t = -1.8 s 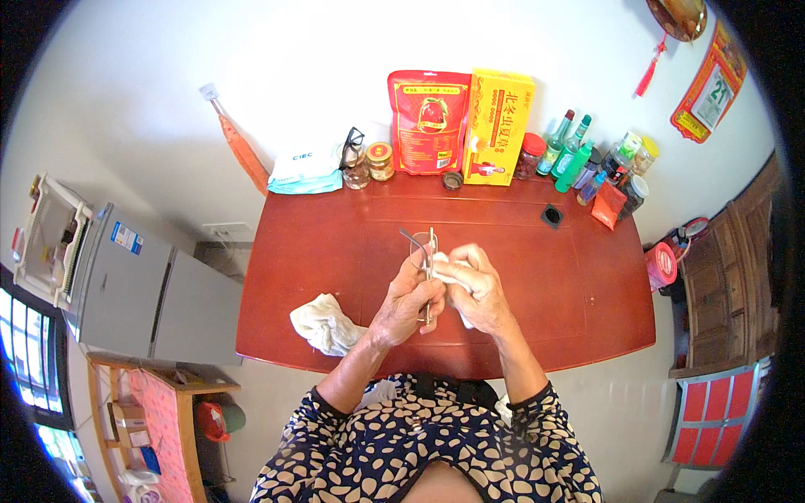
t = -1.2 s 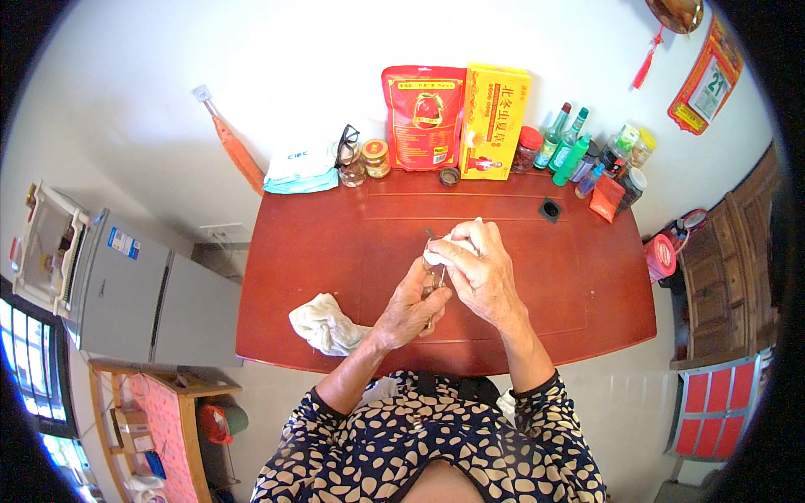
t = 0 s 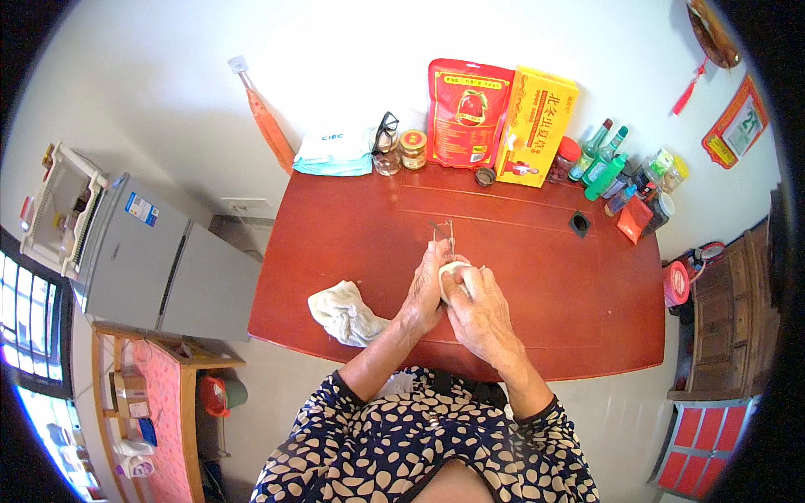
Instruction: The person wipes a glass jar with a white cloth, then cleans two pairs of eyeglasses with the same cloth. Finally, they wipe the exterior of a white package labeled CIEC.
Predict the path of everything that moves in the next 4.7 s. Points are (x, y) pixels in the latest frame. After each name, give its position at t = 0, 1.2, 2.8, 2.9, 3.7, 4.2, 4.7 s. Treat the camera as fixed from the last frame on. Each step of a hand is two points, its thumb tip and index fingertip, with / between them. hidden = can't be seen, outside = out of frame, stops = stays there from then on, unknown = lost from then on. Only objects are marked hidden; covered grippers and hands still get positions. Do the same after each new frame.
thin wire-rimmed eyeglasses: (445, 251) (398, 219) (417, 196) (416, 195) (413, 189) stops
small white cloth: (453, 277) (469, 292) stops
white CIEC wipes pack: (335, 142) (335, 142) (335, 142) (335, 142) (328, 138) (328, 143) (321, 178)
left hand: (433, 243)/(455, 244) (411, 229)/(403, 216) (385, 219)/(381, 218) (382, 217)/(378, 216) (309, 156)/(310, 167) (311, 160)/(311, 165) (298, 196)/(299, 196)
right hand: (453, 302)/(445, 279) (467, 291)/(467, 273) (423, 212)/(430, 215) (423, 212)/(431, 215) (354, 179)/(366, 153) (352, 171)/(366, 148) (346, 227)/(359, 205)

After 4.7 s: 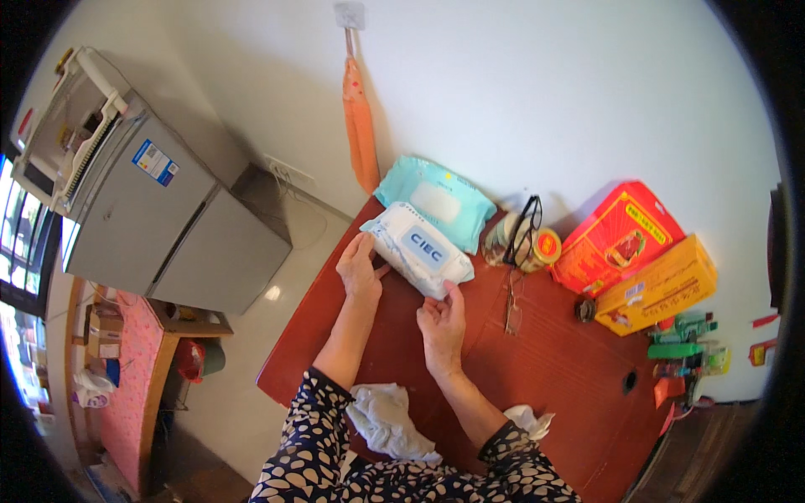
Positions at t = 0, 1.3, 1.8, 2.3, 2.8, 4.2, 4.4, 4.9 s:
small white cloth: (528, 423) (528, 423) (528, 423) (514, 418) (540, 494) outside outside outside
crumpled beige rag: (390, 423) (415, 453) (544, 471) (554, 480) stops
white CIEC wipes pack: (419, 249) (453, 364) (480, 409) (504, 442) (520, 457) (486, 489) (492, 488) (481, 486)
left hand: (370, 236)/(368, 230) (414, 344)/(434, 324) (448, 386)/(469, 362) (458, 406)/(479, 386) (478, 424)/(502, 395) (463, 428)/(509, 417) (461, 423)/(516, 426) (455, 414)/(514, 417)
right hand: (419, 311)/(443, 284) (429, 482)/(412, 474) (538, 495)/(539, 485) (498, 418)/(507, 403) (521, 475)/(536, 462) (478, 491)/(488, 496) (442, 501)/outside outside

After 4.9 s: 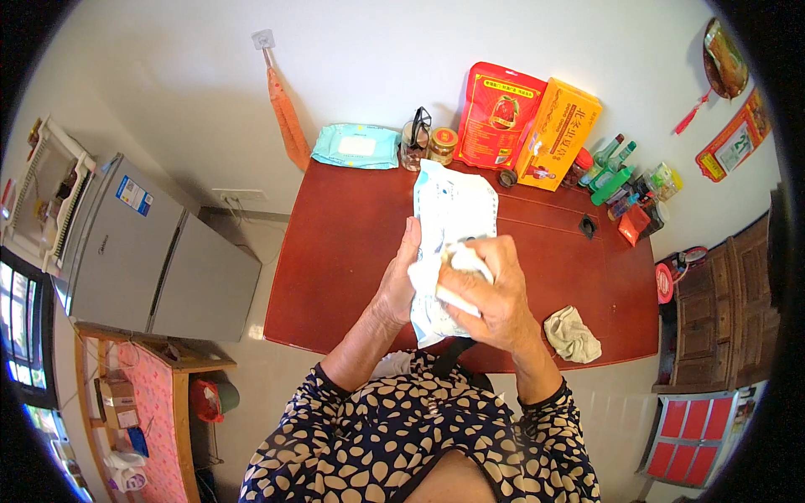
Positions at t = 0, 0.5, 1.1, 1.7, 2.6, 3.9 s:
small white cloth: (450, 274) (487, 251) (462, 321) (524, 263) (542, 262) (507, 242)
white CIEC wipes pack: (452, 249) (456, 267) (447, 263) (447, 272) (466, 297) (456, 288)
left hand: (406, 218)/(458, 218) (411, 234)/(459, 232) (391, 232)/(446, 224) (386, 245)/(448, 238) (449, 329)/(464, 266) (454, 312)/(453, 247)
right hand: (448, 298)/(437, 270) (468, 273)/(469, 245) (447, 337)/(447, 322) (495, 284)/(505, 256) (515, 278)/(529, 253) (482, 262)/(496, 232)

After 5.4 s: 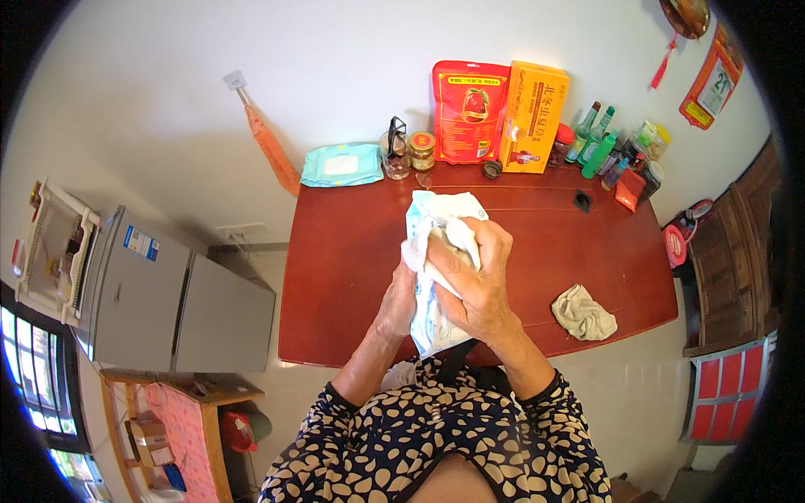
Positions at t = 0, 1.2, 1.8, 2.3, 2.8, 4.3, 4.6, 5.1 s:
small white cloth: (443, 245) (460, 235) (491, 229) (485, 242) (481, 261) (460, 297) (473, 247) (456, 286)
white CIEC wipes pack: (443, 273) (442, 293) (432, 281) (422, 278) (437, 282) (428, 282) (437, 293) (427, 280)
left hand: (399, 245)/(436, 235) (395, 265)/(433, 247) (378, 259)/(422, 249) (363, 271)/(421, 242) (394, 261)/(428, 252) (385, 254)/(439, 248) (400, 254)/(443, 248) (384, 248)/(437, 245)
right hand: (434, 277)/(427, 244) (449, 269)/(444, 231) (479, 253)/(486, 222) (469, 271)/(476, 235) (466, 292)/(470, 259) (446, 329)/(443, 294) (456, 285)/(456, 247) (446, 325)/(433, 295)

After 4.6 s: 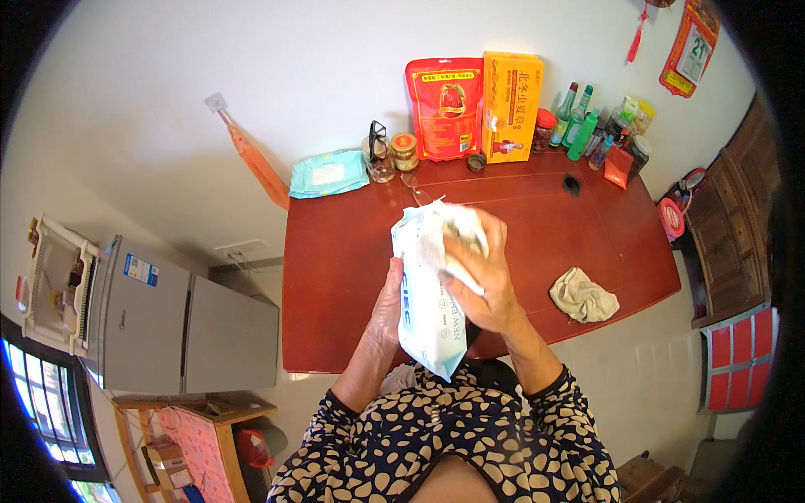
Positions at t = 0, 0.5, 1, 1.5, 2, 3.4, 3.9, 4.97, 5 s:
small white cloth: (455, 239) (443, 280) (458, 225) (446, 301) (471, 309) (454, 295) (467, 237) (424, 332) (428, 337)
white CIEC wipes pack: (429, 289) (418, 278) (423, 282) (415, 264) (419, 267) (436, 294) (437, 292) (384, 263) (384, 264)
left hand: (387, 254)/(430, 244) (372, 250)/(425, 242) (374, 252)/(430, 242) (372, 240)/(422, 231) (376, 238)/(421, 231) (403, 264)/(431, 255) (406, 267)/(424, 259) (353, 256)/(362, 246) (353, 257)/(362, 247)
right hand: (443, 278)/(438, 241) (437, 320)/(420, 291) (447, 258)/(448, 214) (442, 344)/(428, 311) (452, 346)/(454, 316) (442, 321)/(439, 302) (456, 260)/(458, 224) (423, 341)/(422, 314) (427, 342)/(425, 313)

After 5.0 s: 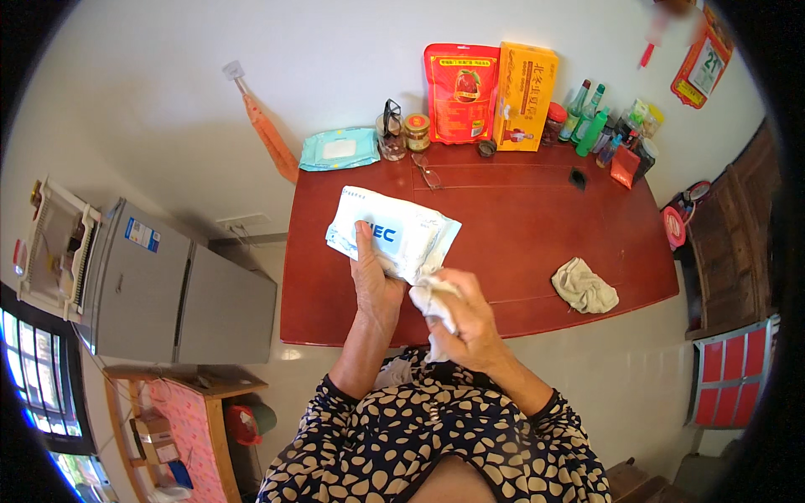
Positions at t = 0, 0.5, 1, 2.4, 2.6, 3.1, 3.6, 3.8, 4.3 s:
small white cloth: (434, 306) (443, 296) (419, 294) (436, 273) (427, 296) (411, 280) (435, 234) (420, 260) (458, 259)
white CIEC wipes pack: (392, 234) (399, 231) (399, 233) (398, 241) (398, 244) (405, 254) (413, 265) (419, 262) (441, 267)
left hand: (363, 224)/(371, 216) (373, 222)/(376, 212) (374, 227)/(380, 219) (387, 224)/(432, 212) (386, 227)/(431, 219) (394, 233)/(435, 218) (391, 245)/(440, 242) (401, 234)/(450, 234) (422, 224)/(463, 234)
right hand: (433, 311)/(433, 281) (440, 312)/(439, 279) (418, 317)/(411, 296) (417, 294)/(422, 266) (415, 314)/(410, 298) (411, 293)/(406, 274) (434, 255)/(436, 226) (405, 300)/(401, 271) (455, 279)/(444, 259)

